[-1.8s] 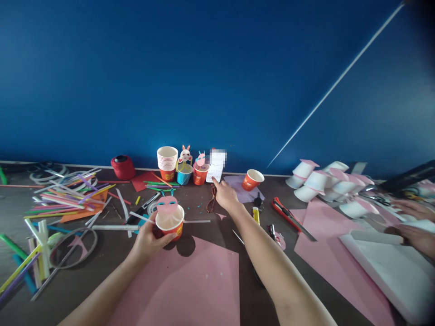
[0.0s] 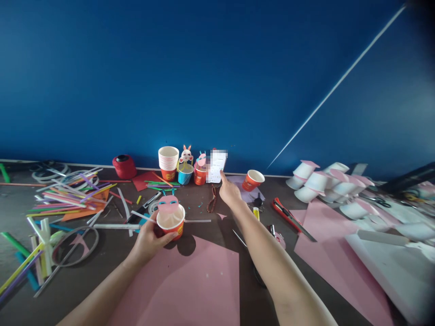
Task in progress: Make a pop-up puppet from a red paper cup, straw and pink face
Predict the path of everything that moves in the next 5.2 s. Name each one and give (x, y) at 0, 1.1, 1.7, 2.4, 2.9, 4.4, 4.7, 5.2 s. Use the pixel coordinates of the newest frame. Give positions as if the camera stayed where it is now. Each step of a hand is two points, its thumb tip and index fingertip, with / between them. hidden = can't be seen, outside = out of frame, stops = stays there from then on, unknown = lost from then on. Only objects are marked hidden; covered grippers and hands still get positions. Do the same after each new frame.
right hand: (224, 186)/(224, 170) (226, 193)/(217, 183) stops

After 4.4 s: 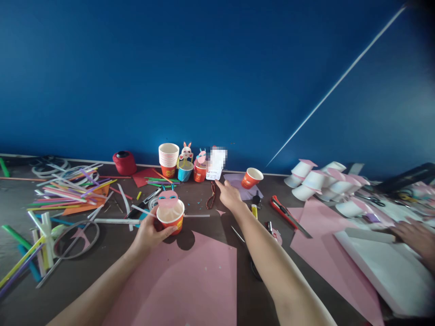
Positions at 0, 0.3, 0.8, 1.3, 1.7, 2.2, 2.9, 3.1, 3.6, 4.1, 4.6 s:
red paper cup puppet with pink face and straws: (171, 216) (171, 217) (171, 216) (170, 221) (175, 234) (176, 230) (179, 226) (179, 226) (179, 226) (180, 227) (182, 223)
left hand: (175, 225)/(169, 207) (175, 225)/(170, 209) (176, 225)/(170, 207) (170, 225)/(171, 211) (176, 239)/(179, 219) (161, 219)/(170, 211) (165, 220)/(171, 216) (164, 222)/(169, 214) (167, 218)/(166, 201) (169, 217)/(171, 206) (183, 229)/(182, 203)
right hand: (225, 191)/(217, 180) (224, 191)/(217, 180) (222, 192)/(219, 178) (192, 221)/(187, 203) (189, 232)/(184, 219) (187, 238)/(183, 242) (193, 229)/(186, 219) (194, 225)/(186, 218) (195, 223)/(187, 218) (196, 225)/(188, 216) (198, 222)/(192, 208)

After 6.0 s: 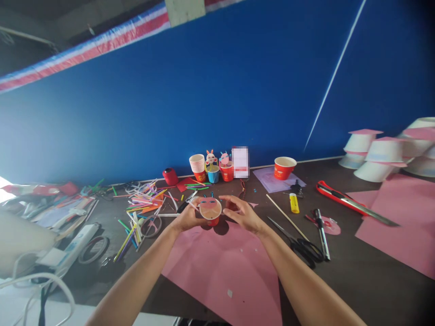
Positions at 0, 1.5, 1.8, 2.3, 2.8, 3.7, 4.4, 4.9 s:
red paper cup puppet with pink face and straws: (211, 212) (210, 217) (213, 220) (213, 220) (213, 221) (214, 222) (206, 213) (205, 215)
left hand: (212, 223)/(210, 201) (211, 229)/(203, 201) (213, 232)/(202, 203) (212, 234)/(200, 202) (213, 234)/(200, 203) (215, 235)/(202, 204) (207, 219)/(192, 195) (202, 215)/(198, 196)
right hand: (225, 210)/(219, 198) (218, 217)/(212, 207) (219, 219)/(211, 216) (220, 219)/(213, 219) (217, 221)/(212, 220) (218, 223)/(211, 219) (236, 197)/(234, 188) (219, 218)/(215, 202)

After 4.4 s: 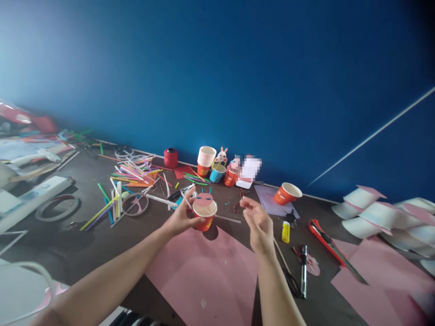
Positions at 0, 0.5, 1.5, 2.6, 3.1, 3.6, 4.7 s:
red paper cup puppet with pink face and straws: (204, 213) (203, 215) (207, 221) (207, 222) stops
left hand: (204, 220)/(193, 187) (200, 214)/(200, 192) (205, 226)/(207, 202) (206, 230)/(210, 206) (209, 233)/(212, 209) (206, 235)/(210, 210) (206, 236)/(212, 211)
right hand: (244, 210)/(243, 198) (219, 225)/(217, 205) (225, 215)/(216, 210) (225, 215)/(216, 207) (225, 216)/(215, 212) (224, 217)/(219, 202) (221, 220)/(213, 210)

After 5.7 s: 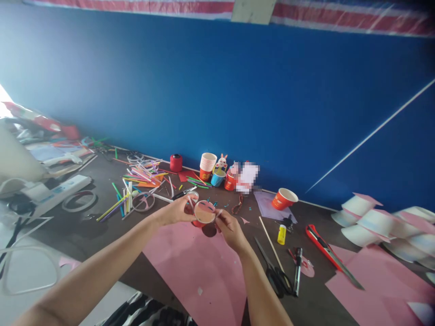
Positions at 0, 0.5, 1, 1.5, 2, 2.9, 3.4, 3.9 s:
red paper cup puppet with pink face and straws: (204, 214) (202, 216) (203, 217) (204, 217) (204, 218) (209, 219) (213, 220) (215, 219)
left hand: (199, 219)/(201, 199) (196, 206)/(198, 206) (196, 203)/(196, 210) (199, 204)/(195, 210) (200, 203)/(198, 210) (202, 207)/(205, 210) (205, 217)/(203, 218) (211, 231)/(213, 209)
right hand: (217, 217)/(211, 211) (217, 216)/(211, 212) (217, 217)/(211, 214) (216, 216)/(210, 208) (216, 216)/(210, 207) (218, 216)/(216, 209) (233, 211)/(231, 201) (225, 221)/(226, 209)

